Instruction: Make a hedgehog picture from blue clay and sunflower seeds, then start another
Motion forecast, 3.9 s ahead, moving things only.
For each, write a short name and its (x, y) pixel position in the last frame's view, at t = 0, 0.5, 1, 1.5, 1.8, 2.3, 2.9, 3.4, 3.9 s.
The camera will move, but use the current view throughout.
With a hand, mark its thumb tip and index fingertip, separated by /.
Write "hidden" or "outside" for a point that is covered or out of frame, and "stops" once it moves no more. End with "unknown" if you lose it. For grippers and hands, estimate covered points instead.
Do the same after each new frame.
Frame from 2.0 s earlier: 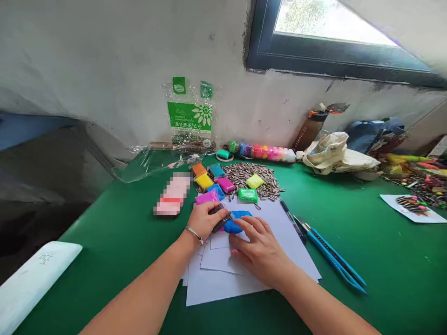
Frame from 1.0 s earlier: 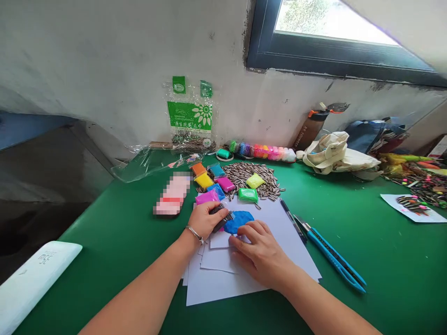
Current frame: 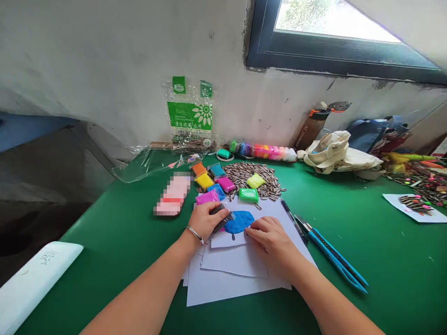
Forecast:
black clay packet: (220, 218) (220, 218) (220, 218) (216, 217) (218, 220) (221, 225) stops
left hand: (229, 210)/(226, 209) (229, 210)/(227, 209) (230, 210)/(227, 208) (225, 205)/(223, 206) (225, 206)/(226, 206) (231, 213)/(232, 211) (233, 216)/(235, 215) (232, 215)/(232, 211) (233, 214)/(232, 212)
right hand: (252, 235)/(244, 235) (254, 236)/(245, 236) (254, 237)/(246, 239) (247, 227)/(243, 233) (239, 210)/(231, 209) (238, 220)/(231, 216) (237, 218)/(234, 222) (241, 212)/(240, 223) (241, 213)/(240, 216)

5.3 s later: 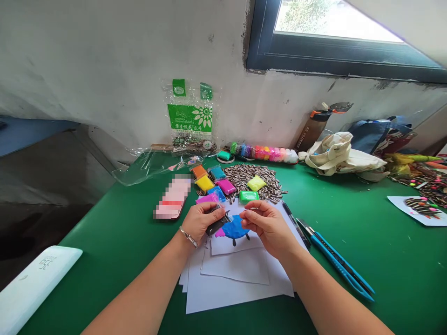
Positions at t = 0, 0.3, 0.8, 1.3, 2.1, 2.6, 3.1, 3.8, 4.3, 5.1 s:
black clay packet: (217, 222) (215, 222) (215, 221) (215, 221) (212, 215) (212, 215) (214, 211) (218, 196) (220, 196) (217, 201)
left hand: (227, 210)/(225, 207) (225, 209)/(222, 206) (224, 208)/(221, 206) (224, 207)/(221, 205) (219, 202)/(218, 203) (220, 203)/(218, 203) (222, 200)/(220, 200) (227, 193)/(224, 190) (224, 195)/(224, 187) (241, 254)/(240, 226)
right hand: (247, 212)/(248, 209) (250, 206)/(248, 217) (245, 211)/(242, 208) (246, 211)/(246, 222) (244, 215)/(245, 220) (252, 206)/(247, 208) (255, 204)/(254, 214) (254, 204)/(253, 213) (254, 209)/(250, 208) (256, 210)/(252, 211)

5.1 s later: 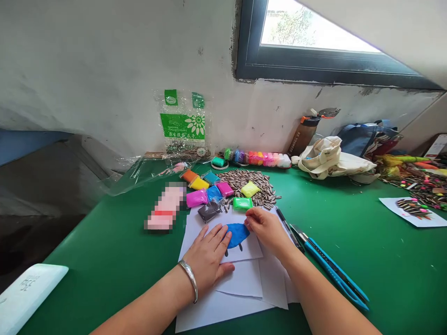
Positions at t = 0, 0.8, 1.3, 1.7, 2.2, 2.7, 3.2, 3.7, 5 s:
right hand: (249, 218)/(245, 219) (247, 219)/(244, 222) (239, 230)/(239, 234) (238, 230)/(237, 235) (235, 229)/(234, 235) (237, 231)/(236, 235) (240, 224)/(239, 231) (245, 220)/(240, 223) (216, 239)/(214, 245)

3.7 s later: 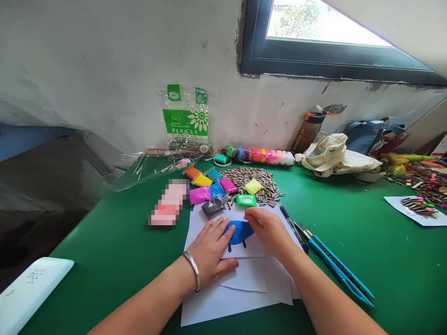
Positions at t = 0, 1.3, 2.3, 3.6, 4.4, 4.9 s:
left hand: (236, 261)/(236, 227) (210, 236)/(217, 232) (208, 235)/(217, 230) (211, 239)/(219, 231) (211, 242)/(217, 236) (211, 238)/(218, 233)
right hand: (249, 216)/(244, 219) (220, 235)/(218, 241) (223, 240)/(214, 240) (231, 238)/(219, 238) (225, 240)/(216, 238) (249, 214)/(241, 209)

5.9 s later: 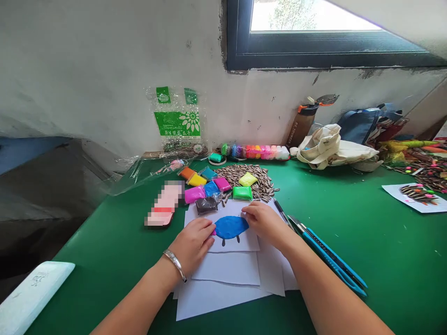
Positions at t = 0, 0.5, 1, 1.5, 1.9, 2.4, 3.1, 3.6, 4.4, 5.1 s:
right hand: (246, 213)/(241, 217) (248, 216)/(236, 216) (242, 220)/(229, 220) (229, 236)/(216, 236) (224, 240)/(216, 239) (245, 221)/(229, 217) (246, 218)/(234, 213) (235, 223)/(227, 226) (227, 238)/(215, 238) (224, 241)/(216, 239)

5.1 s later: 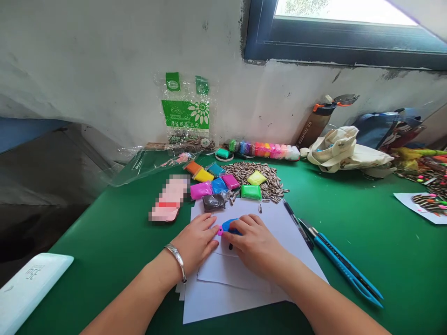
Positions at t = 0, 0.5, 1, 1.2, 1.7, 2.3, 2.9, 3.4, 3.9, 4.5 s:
left hand: (217, 239)/(224, 228) (216, 245)/(223, 228) (216, 243)/(224, 227) (225, 243)/(229, 224) (230, 245)/(231, 222) (227, 244)/(229, 220) (224, 239)/(227, 215) (224, 236)/(224, 214) (220, 228)/(225, 216) (223, 229)/(225, 217)
right hand: (234, 241)/(225, 238) (244, 234)/(229, 232) (257, 223)/(245, 227) (260, 219)/(249, 221) (261, 220)/(251, 226) (254, 218)/(243, 220) (240, 213)/(230, 216) (230, 199)/(230, 204) (251, 213)/(247, 217) (252, 218)/(245, 220)

